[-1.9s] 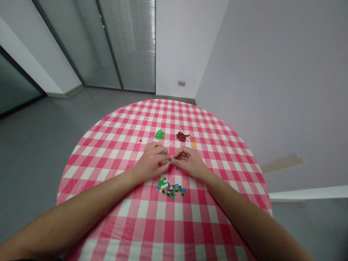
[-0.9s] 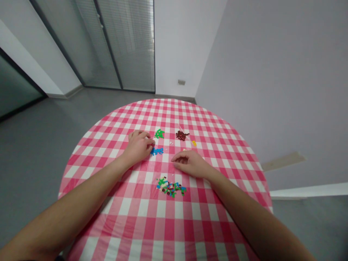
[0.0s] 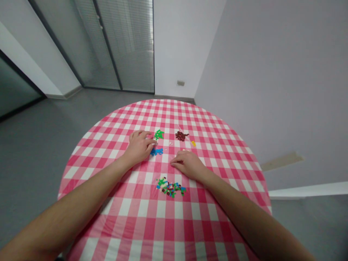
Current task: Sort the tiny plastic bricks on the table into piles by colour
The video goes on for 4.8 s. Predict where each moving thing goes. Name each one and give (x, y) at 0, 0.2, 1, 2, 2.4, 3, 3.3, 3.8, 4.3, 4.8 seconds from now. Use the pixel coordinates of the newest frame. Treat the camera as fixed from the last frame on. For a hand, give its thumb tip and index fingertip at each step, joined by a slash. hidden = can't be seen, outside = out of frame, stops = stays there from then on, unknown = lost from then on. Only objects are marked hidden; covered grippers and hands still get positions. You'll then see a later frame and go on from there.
tiny pale pink brick: (170, 164) (172, 162) (172, 163) (172, 147) (174, 144) (172, 144) hidden hidden hidden hidden
tiny pale pink brick: hidden hidden hidden hidden hidden (170, 181) (169, 182) (171, 175) (171, 170) (175, 160)
left hand: (153, 143)/(156, 143) (153, 143)/(156, 144) (152, 143)/(155, 146) (153, 145)/(156, 147) (153, 145)/(156, 148) (154, 145)/(157, 148) (156, 153)/(161, 156) (164, 183)/(167, 189) (166, 181)/(168, 186) (168, 170)/(167, 174)
right hand: (171, 164)/(170, 166) (173, 163)/(170, 164) (174, 165)/(173, 168) (177, 153)/(172, 146) (179, 149)/(175, 144) (174, 180)/(170, 183) (174, 183)/(170, 185) (174, 175)/(171, 178) (174, 170)/(170, 173) (176, 161)/(176, 164)

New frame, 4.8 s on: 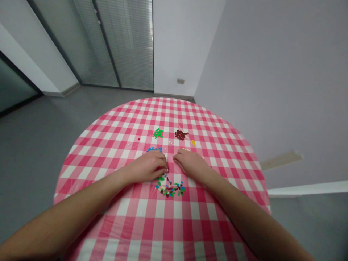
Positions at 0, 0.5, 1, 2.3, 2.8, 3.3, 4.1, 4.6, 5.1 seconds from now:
tiny pale pink brick: (174, 159) (175, 157) (173, 155) (171, 152) (170, 149) (171, 145) (171, 145) hidden hidden
tiny dark brown brick: hidden (163, 174) (163, 174) (163, 174) (163, 174) (163, 174) (163, 174) (163, 174) (166, 166)
left hand: (167, 170)/(166, 174) (165, 162)/(164, 166) (164, 161)/(164, 164) (158, 158)/(168, 156) (156, 159)/(162, 163) (163, 174)/(168, 178) (151, 144)/(150, 147) stops
right hand: (176, 160)/(175, 163) (179, 161)/(177, 162) (176, 157)/(175, 159) (175, 156)/(171, 154) (175, 153)/(171, 150) (177, 152)/(170, 144) (173, 161)/(168, 160) (171, 175)/(163, 176) (175, 168)/(166, 167)

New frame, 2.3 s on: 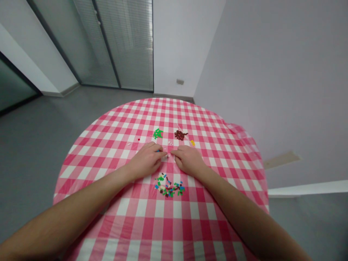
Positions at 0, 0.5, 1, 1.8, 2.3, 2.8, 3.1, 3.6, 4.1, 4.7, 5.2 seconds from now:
tiny pale pink brick: (171, 152) (170, 149) (170, 145) (171, 145) hidden hidden hidden hidden hidden hidden hidden
tiny dark brown brick: (163, 173) (163, 173) (163, 173) (163, 173) (162, 174) (166, 166) (166, 167) (165, 168) (165, 169) (174, 147) (178, 143)
left hand: (158, 158)/(167, 156) (156, 159)/(162, 163) (163, 174)/(168, 178) (151, 144)/(150, 147) stops
right hand: (175, 156)/(171, 154) (175, 153)/(171, 150) (176, 152)/(170, 145) (173, 161)/(167, 160) (171, 175)/(163, 176) (174, 168)/(165, 167) (174, 168)/(165, 168) (170, 171)/(167, 172) (170, 172)/(166, 173) (179, 151)/(176, 150) (182, 147)/(179, 145)

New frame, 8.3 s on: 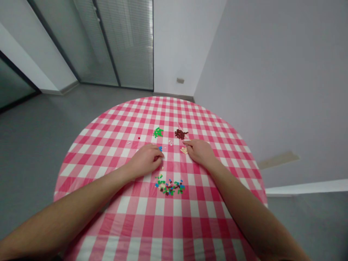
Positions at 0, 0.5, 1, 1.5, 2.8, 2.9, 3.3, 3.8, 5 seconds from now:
tiny dark brown brick: hidden hidden (171, 180) (172, 170) (188, 143) (188, 143) (186, 141) (184, 140) hidden
left hand: (159, 158)/(164, 160) (159, 158)/(164, 162) (159, 159)/(164, 162) (159, 159)/(164, 162) (159, 160)/(164, 163) (159, 160)/(163, 163) (159, 159)/(164, 163) (159, 159)/(164, 163) (152, 150)/(157, 153)
right hand: (187, 145)/(183, 143) (182, 150)/(177, 148) (173, 182)/(171, 183) (175, 171)/(173, 175) (189, 142)/(189, 146) (189, 141)/(189, 146) (188, 141)/(188, 146) (188, 143)/(184, 141) (169, 178)/(168, 182)

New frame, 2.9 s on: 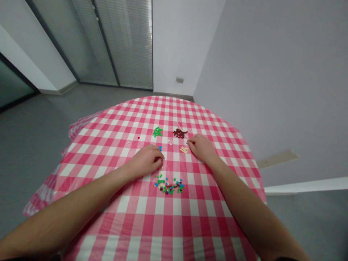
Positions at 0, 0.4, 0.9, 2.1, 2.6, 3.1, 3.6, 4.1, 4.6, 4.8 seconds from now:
tiny blue brick: hidden hidden hidden (167, 177) (168, 158) (160, 153) (159, 155) (160, 153) hidden hidden
tiny blue brick: hidden hidden hidden hidden hidden (179, 176) (173, 163) (171, 162) stops
left hand: (159, 159)/(163, 162) (159, 159)/(164, 163) (159, 159)/(163, 162) (152, 149)/(156, 153) (166, 159)/(172, 157) (156, 155)/(162, 156) (152, 156)/(159, 159) (152, 155)/(160, 156) stops
right hand: (189, 141)/(189, 145) (188, 141)/(188, 145) (188, 143)/(184, 141) (169, 178)/(168, 182) (169, 159)/(175, 157) (182, 177)/(179, 178) (174, 164)/(172, 167) (173, 163)/(171, 164) (172, 159)/(171, 161) (172, 159)/(171, 160)

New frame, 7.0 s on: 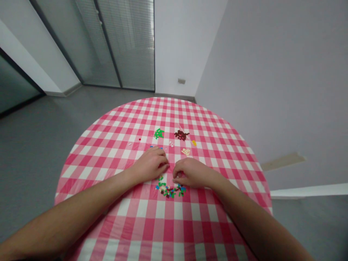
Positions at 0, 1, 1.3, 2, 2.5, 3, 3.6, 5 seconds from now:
left hand: (168, 164)/(167, 167) (160, 157)/(161, 161) (166, 159)/(167, 159) (158, 145)/(158, 146) (150, 142)/(153, 142) (151, 144)/(155, 146) (152, 143)/(156, 142) (164, 166)/(174, 166)
right hand: (176, 179)/(175, 182) (175, 170)/(171, 173) (173, 160)/(170, 163) (172, 155)/(171, 161) (179, 170)/(176, 175) (184, 183)/(177, 188) (184, 185)/(176, 188) (186, 188)/(179, 189)

